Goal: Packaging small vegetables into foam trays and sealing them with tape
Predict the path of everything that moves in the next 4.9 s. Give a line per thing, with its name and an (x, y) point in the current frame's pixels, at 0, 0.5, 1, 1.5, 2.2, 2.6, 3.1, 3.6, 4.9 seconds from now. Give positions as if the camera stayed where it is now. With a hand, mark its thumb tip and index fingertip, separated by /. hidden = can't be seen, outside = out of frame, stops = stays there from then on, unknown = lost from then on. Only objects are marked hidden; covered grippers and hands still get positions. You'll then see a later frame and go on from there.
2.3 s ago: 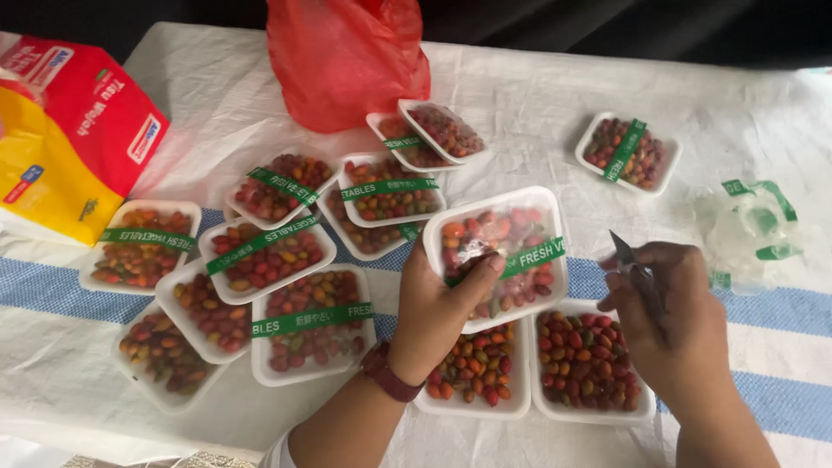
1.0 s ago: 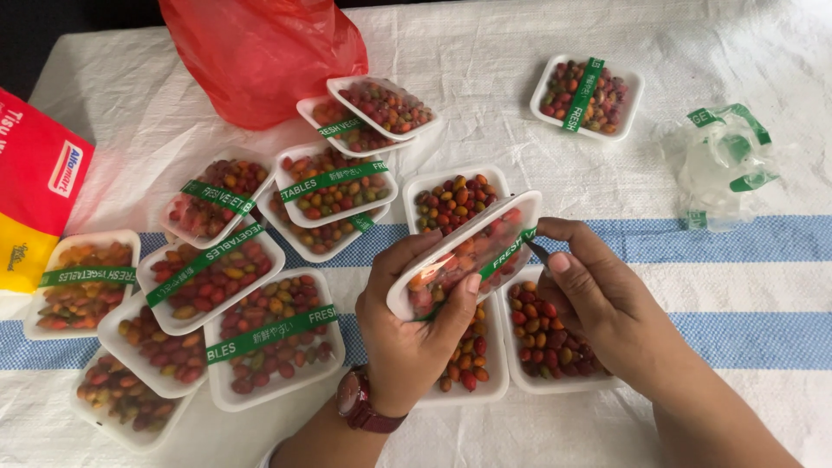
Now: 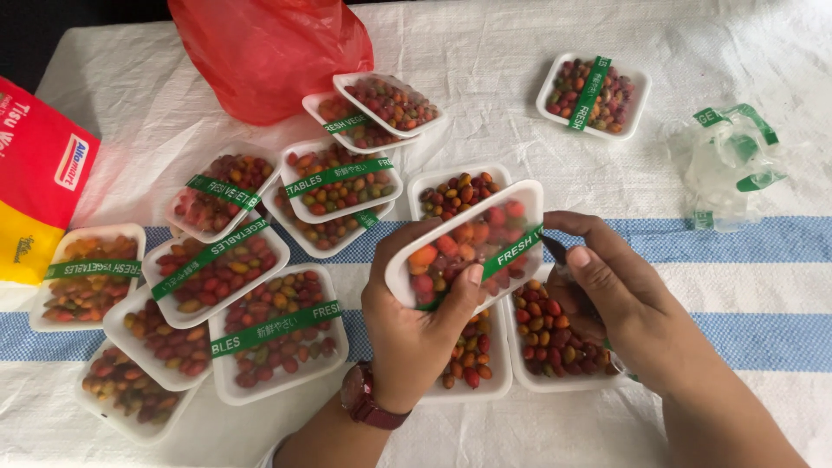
white foam tray of small red tomatoes: (468, 250) (487, 258) (492, 259) (456, 249) (474, 246) (481, 251) (489, 258) (452, 358) (389, 436)
clear and green utility knife: (588, 299) (591, 297) (594, 297) (610, 286) (621, 267) (628, 273) (642, 286) (731, 336) (533, 412)
clear plastic wrap with green tape: (484, 257) (499, 265) (500, 261) (471, 255) (485, 257) (490, 257) (495, 262) (459, 366) (406, 430)
left hand: (471, 267)/(433, 227) (486, 278)/(459, 236) (488, 276)/(463, 241) (457, 252)/(431, 211) (471, 263)/(445, 220) (476, 264)/(455, 227) (480, 268)/(466, 231) (446, 354)/(375, 259) (433, 455)/(403, 414)
right hand: (575, 251)/(538, 230) (583, 241)/(550, 232) (577, 246)/(545, 227) (596, 274)/(602, 241) (583, 242)/(575, 225) (585, 248)/(569, 230) (588, 261)/(573, 248) (688, 356)/(654, 316) (482, 415)/(461, 384)

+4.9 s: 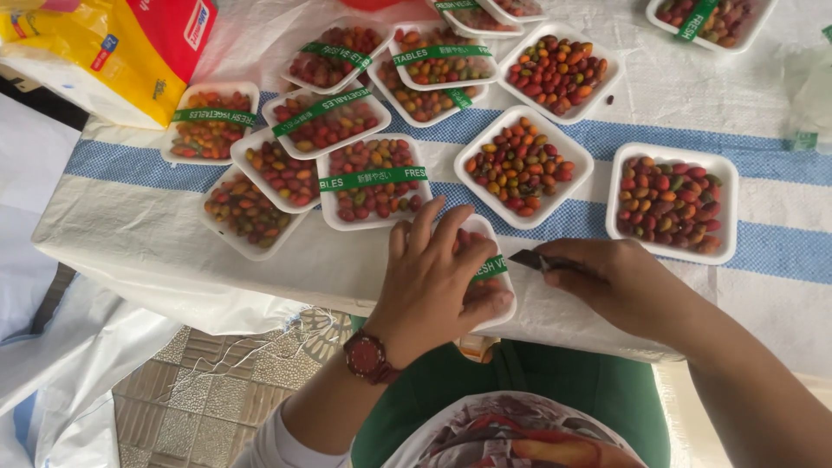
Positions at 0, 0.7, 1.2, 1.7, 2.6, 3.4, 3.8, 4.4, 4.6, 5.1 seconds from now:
white foam tray of small red tomatoes: (468, 273) (466, 283) (466, 281) (465, 275) (453, 274) (466, 278) (473, 277) (489, 247) (497, 256) (515, 274)
clear and green utility knife: (598, 279) (615, 285) (612, 306) (594, 310) hidden hidden hidden hidden hidden hidden
clear plastic wrap with green tape: (484, 270) (482, 282) (484, 282) (488, 275) (453, 276) (489, 273) (486, 274) (473, 260) (470, 265) (452, 278)
left hand: (505, 294)/(483, 256) (484, 271)/(482, 267) (487, 265)/(478, 265) (481, 252)/(481, 253) (498, 251)/(489, 248) (487, 258)/(482, 258) (477, 246)/(470, 249) (422, 219)/(428, 220) (394, 223)/(404, 219) (344, 259)/(354, 260)
right hand: (549, 278)/(530, 254) (530, 272)/(510, 252) (541, 278)/(529, 263) (540, 277)/(540, 278) (640, 259)/(615, 234) (516, 269)/(500, 255) (519, 271)/(511, 270) (544, 282)/(541, 291) (561, 288)/(555, 295) (594, 302)/(579, 306)

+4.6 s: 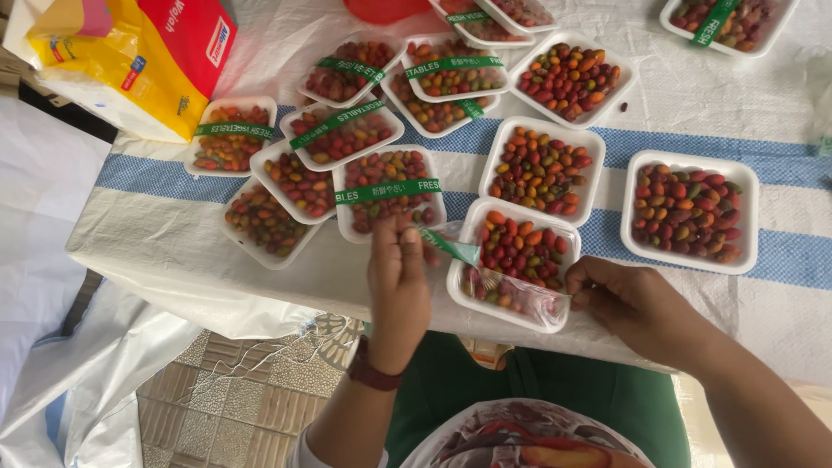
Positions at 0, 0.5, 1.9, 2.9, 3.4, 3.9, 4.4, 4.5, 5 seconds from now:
white foam tray of small red tomatoes: (515, 264) (533, 282) (525, 283) (527, 277) (526, 277) (515, 296) (526, 300) (531, 296) (529, 289)
clear plastic wrap with green tape: (487, 273) (470, 286) (505, 331) (519, 336) (453, 301) (437, 291) (597, 313) (599, 315) (589, 324)
left hand: (412, 232)/(421, 228) (363, 268)/(372, 268) (504, 364)/(485, 310) (507, 338)/(476, 337) (479, 318)/(471, 332) (445, 310)/(445, 323) (454, 301)/(445, 310) (461, 292)/(446, 301) (532, 344)/(552, 382)
right hand: (580, 296)/(575, 303) (615, 310)/(599, 315) (543, 343)/(508, 322) (545, 343)/(548, 345) (559, 346)/(556, 336) (599, 330)/(589, 327) (620, 311)/(619, 305) (618, 328)/(619, 305) (579, 327)/(595, 309)

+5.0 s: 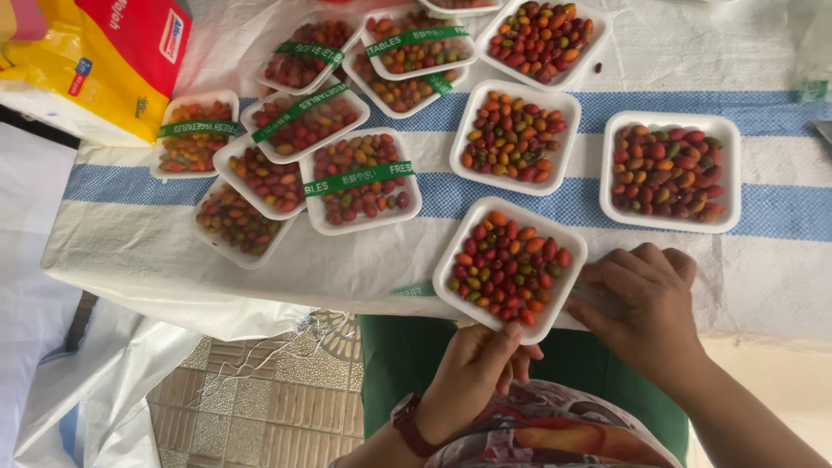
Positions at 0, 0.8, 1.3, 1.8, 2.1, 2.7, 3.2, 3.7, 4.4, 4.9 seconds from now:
white foam tray of small red tomatoes: (510, 269) (523, 275) (521, 288) (498, 308) (498, 308) (490, 281) (489, 280) (483, 278) (474, 289) (484, 287)
clear plastic wrap with green tape: (575, 299) (596, 267) (591, 253) (585, 263) (595, 260) (621, 255) (601, 256) (584, 244) (555, 239) (563, 264)
left hand: (516, 325)/(539, 361) (509, 337)/(494, 381) (496, 347)/(472, 393) (467, 363)/(438, 412) (466, 362)/(433, 404) (460, 333)/(448, 371) (466, 330)/(483, 379) (456, 328)/(446, 371) (443, 335)/(423, 374) (450, 333)/(421, 380)
right hand: (565, 303)/(579, 282) (612, 275)/(598, 271) (608, 255)/(608, 256) (626, 250)/(624, 243) (648, 247)/(644, 234) (649, 269)/(648, 239) (555, 318)/(542, 311) (564, 310)/(561, 301) (569, 301)/(560, 245) (548, 281)/(548, 267)

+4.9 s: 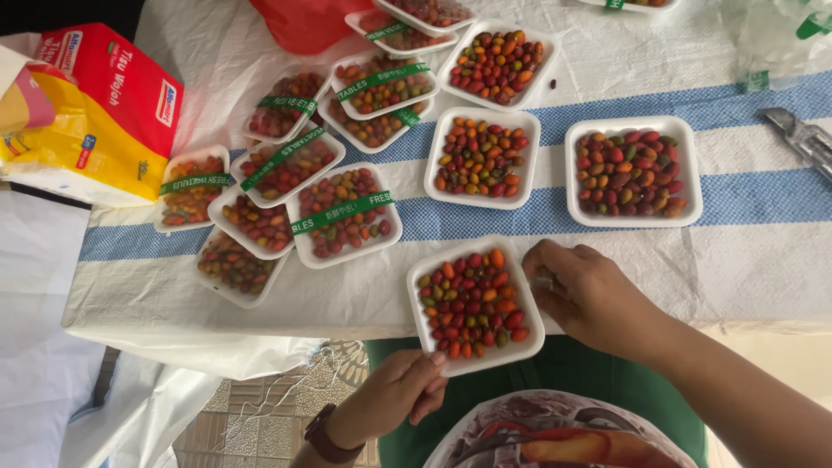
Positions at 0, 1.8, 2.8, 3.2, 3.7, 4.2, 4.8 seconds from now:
white foam tray of small red tomatoes: (474, 306) (509, 271) (640, 77) stops
clear plastic wrap with green tape: (542, 277) (805, 6) stops
left hand: (445, 354)/(422, 403) (474, 317)/(452, 372) (487, 49)/(494, 82) (465, 115)/(474, 97) (461, 133)/(468, 107) (463, 117)/(469, 95) (476, 115)/(477, 99)
right hand: (535, 293)/(532, 280) outside (704, 63)/(698, 55) (713, 43)/(709, 33) (680, 78)/(670, 72) (666, 81)/(660, 56) (653, 90)/(651, 75)

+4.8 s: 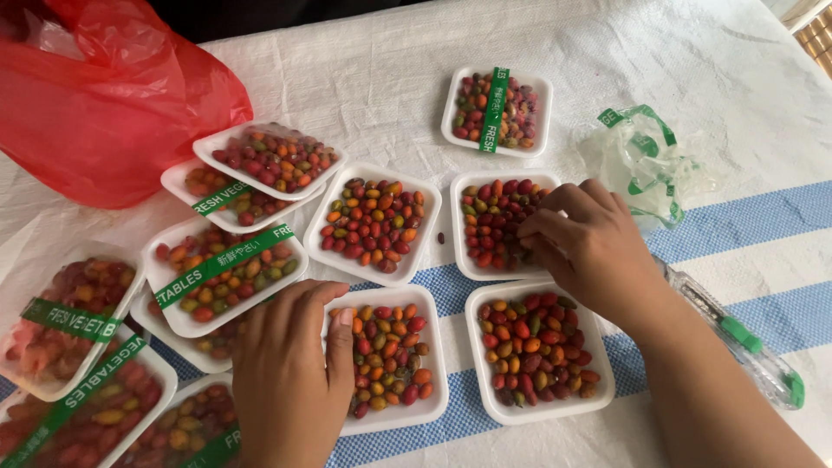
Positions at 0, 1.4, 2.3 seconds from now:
right hand: (530, 244)/(525, 229) (536, 235)/(529, 228) (637, 176)/(625, 170)

